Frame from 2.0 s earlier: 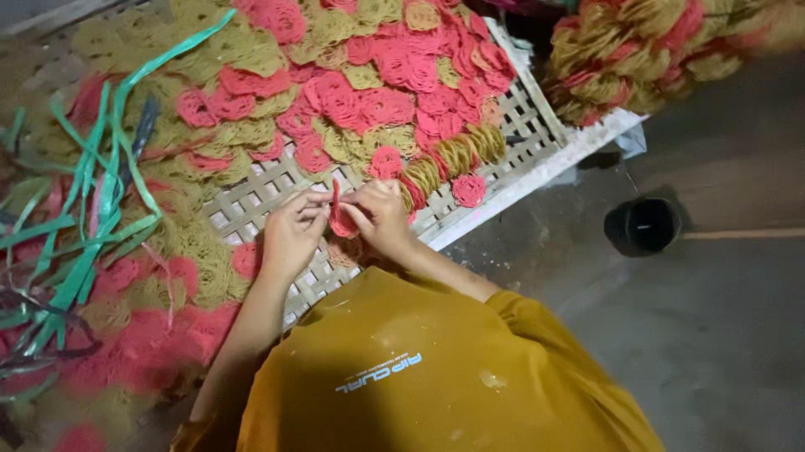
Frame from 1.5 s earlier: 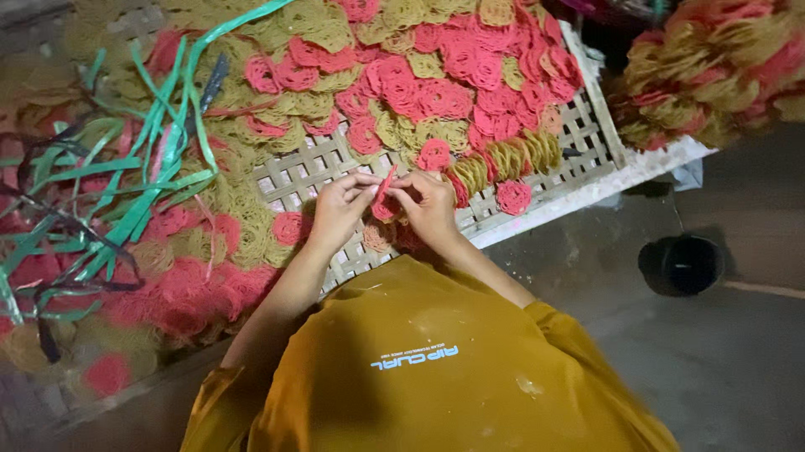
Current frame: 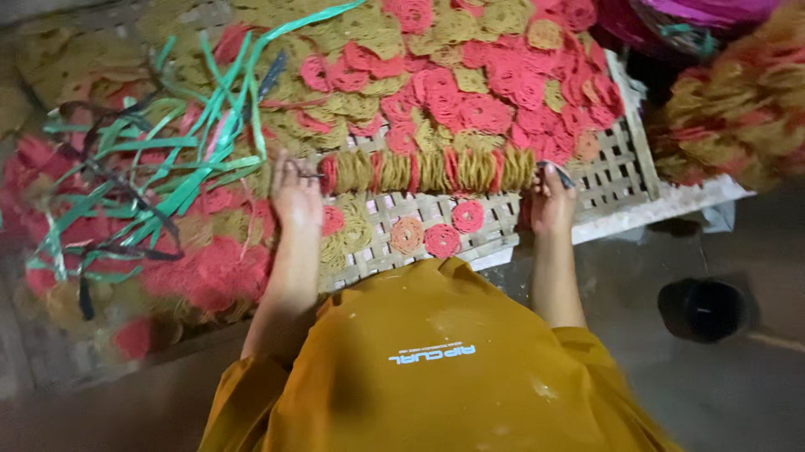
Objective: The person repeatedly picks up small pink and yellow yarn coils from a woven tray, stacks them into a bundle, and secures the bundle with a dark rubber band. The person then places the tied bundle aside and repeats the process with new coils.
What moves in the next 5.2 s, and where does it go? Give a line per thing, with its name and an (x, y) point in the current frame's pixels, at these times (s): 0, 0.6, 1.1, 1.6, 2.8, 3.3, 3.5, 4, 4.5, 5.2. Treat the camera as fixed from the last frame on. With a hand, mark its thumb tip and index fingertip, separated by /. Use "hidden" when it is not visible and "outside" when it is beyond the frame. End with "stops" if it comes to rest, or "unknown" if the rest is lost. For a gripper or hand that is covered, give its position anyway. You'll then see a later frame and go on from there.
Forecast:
strung bundle of yellow and pink coils: (428, 171) (428, 171) (439, 177) (436, 182) (431, 210) (406, 195) (405, 193) (409, 187) stops
pink coil: (328, 175) (325, 174) (356, 159) hidden hidden hidden hidden hidden hidden hidden
left hand: (281, 141)/(277, 121) (296, 158)/(299, 144) (340, 136)/(341, 128) (432, 157)/(435, 163) (431, 188)/(441, 180) (429, 167)/(440, 162) (427, 158)/(441, 152) (386, 154)/(385, 137) (367, 146)/(373, 144) (403, 156)/(411, 149)
right hand: (548, 152)/(544, 152) (563, 139)/(558, 143) (536, 132)/(535, 127) (450, 145)/(450, 137) (452, 184)/(433, 141) (431, 189)/(440, 168) (431, 172)/(437, 165) (447, 188)/(448, 189) (447, 147)/(447, 152) (444, 151)/(441, 145)

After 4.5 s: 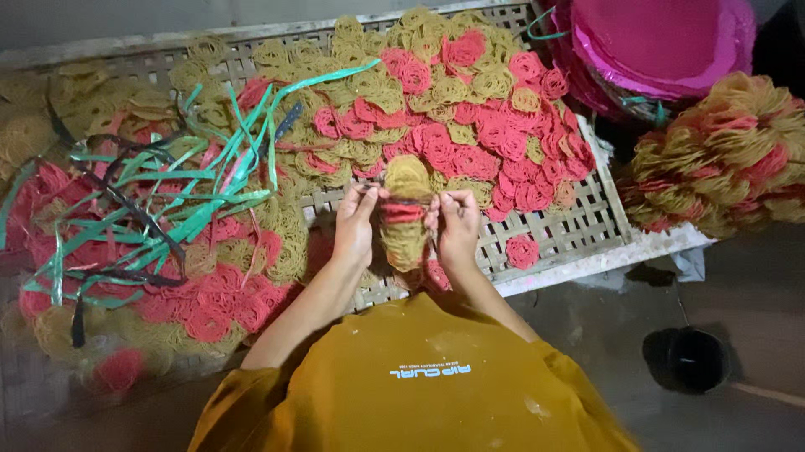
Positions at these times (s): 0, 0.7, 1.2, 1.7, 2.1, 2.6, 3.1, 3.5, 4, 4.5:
strung bundle of yellow and pink coils: (405, 213) (410, 215) (420, 218) (419, 230) (416, 234) (401, 224) (389, 236) (381, 229) (386, 226) (392, 223)
left hand: (375, 182)/(380, 180) (407, 191)/(414, 185) (422, 204)/(428, 198) (413, 199)/(419, 190) (409, 205)/(417, 191) (402, 198)/(416, 190) (384, 208)/(392, 204) (397, 196)/(403, 192) (348, 218)/(331, 223) (375, 177)/(403, 193)
right hand: (446, 184)/(445, 188) (442, 187)/(440, 182) (441, 191)/(443, 187) (430, 204)/(427, 192) (424, 196)/(427, 186) (422, 186)/(422, 184) (394, 215)/(407, 198) (398, 204)/(403, 201) (421, 222)/(424, 223) (414, 220)/(415, 216)

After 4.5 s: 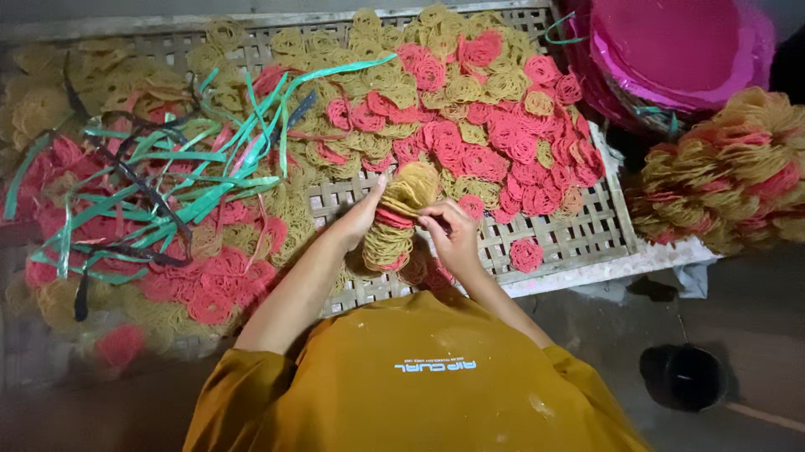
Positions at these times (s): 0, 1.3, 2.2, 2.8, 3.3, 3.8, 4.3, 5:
strung bundle of yellow and pink coils: (400, 216) (423, 214) (439, 196) (581, 199) outside outside outside hidden
left hand: (386, 169)/(412, 187) (362, 165)/(411, 176) (381, 153)/(430, 173) (521, 154)/(540, 160) (702, 180)/(705, 157) (613, 203)/(613, 189) (502, 222)/(495, 198) (267, 278)/(261, 262)
right hand: (422, 214)/(423, 210) (451, 224)/(474, 199) (448, 246)/(450, 232) (588, 233)/(612, 203) outside outside (623, 198)/(638, 171) (293, 160)/(284, 147)

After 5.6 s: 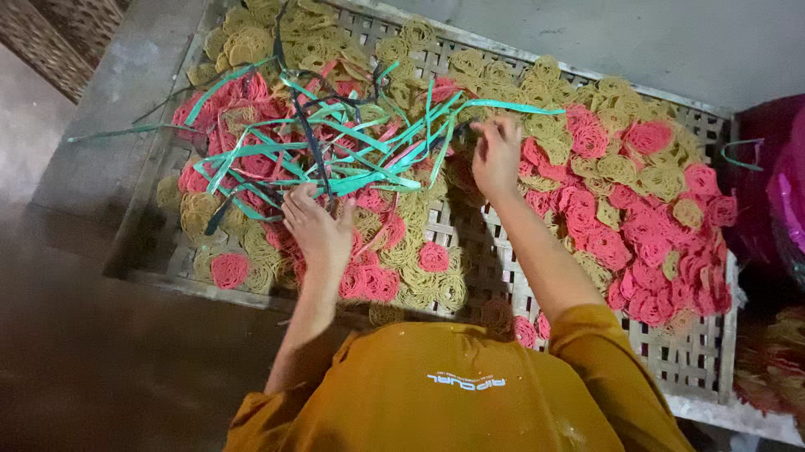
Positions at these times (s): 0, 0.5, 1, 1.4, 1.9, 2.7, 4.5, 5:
black plastic tying strip: (314, 153) (479, 255) (592, 300) (582, 292) (581, 317) (582, 330) (563, 284) (582, 290)
left hand: (348, 197)/(313, 190) (459, 270)/(466, 271) (589, 302)/(603, 281) (602, 283)/(597, 275) (597, 308)/(594, 300) (591, 307)/(589, 296) (525, 265)/(525, 262) unknown
right hand: (479, 130)/(470, 111) (545, 210)/(519, 214) (613, 299)/(573, 317) (603, 295)/(600, 300) (608, 300)/(613, 298) (603, 309)/(608, 310) (653, 270)/(657, 271) unknown

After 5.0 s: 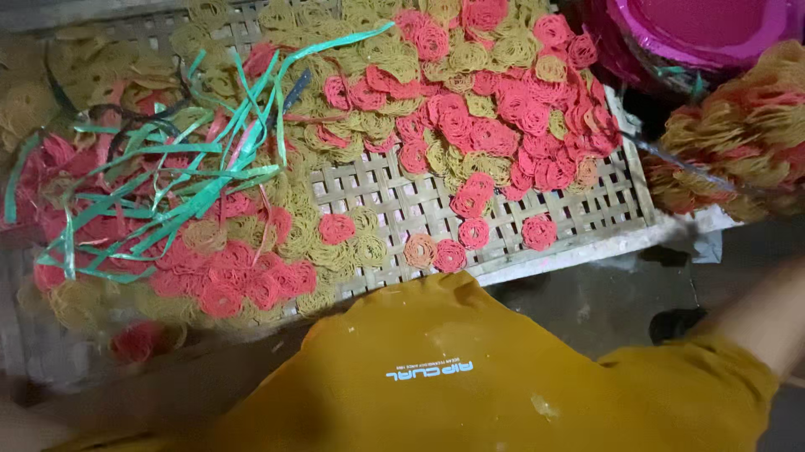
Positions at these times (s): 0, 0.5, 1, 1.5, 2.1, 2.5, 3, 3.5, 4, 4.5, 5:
black plastic tying strip: (453, 194) (468, 189) (412, 233) (403, 228) (417, 177) (411, 181) (428, 182) (389, 201) (426, 235) stops
bunch of green plastic strips: (208, 166) (208, 166) (208, 166) (208, 166) (148, 64) outside (197, 68) (177, 84) stops

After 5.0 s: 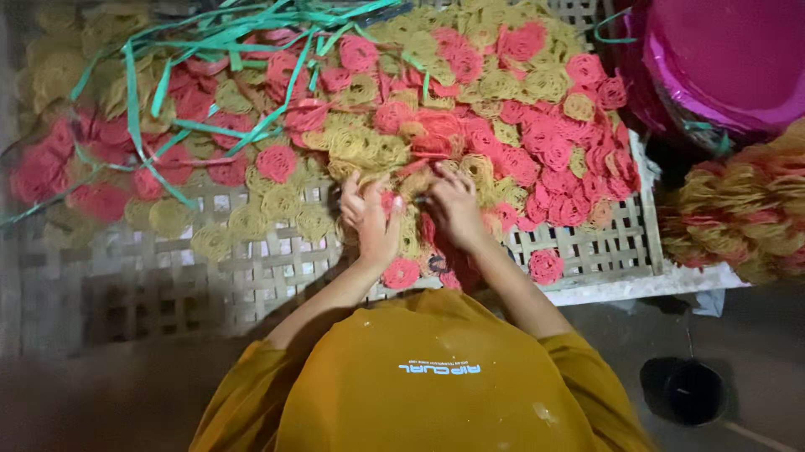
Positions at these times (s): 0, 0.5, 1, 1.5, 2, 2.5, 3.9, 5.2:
black plastic tying strip: (440, 264) (482, 235) (434, 227) (431, 225) (442, 224) (470, 235) (472, 232) (469, 217)
yellow coil: hidden (396, 163) (389, 201) (404, 207) (426, 219) (476, 255) hidden hidden
left hand: (399, 191)/(376, 167) (392, 153)/(401, 139) (377, 199)/(377, 186) (399, 215)/(393, 202) (411, 226)/(418, 212) (459, 238)/(461, 216) (461, 224)/(472, 218) (441, 203)/(445, 192)
right hand: (425, 190)/(418, 184) (482, 201)/(479, 201) (412, 216)/(414, 220) (436, 215)/(439, 215) (433, 221)/(439, 206) (491, 249)/(487, 232) (468, 230)/(469, 226) (466, 218)/(470, 218)

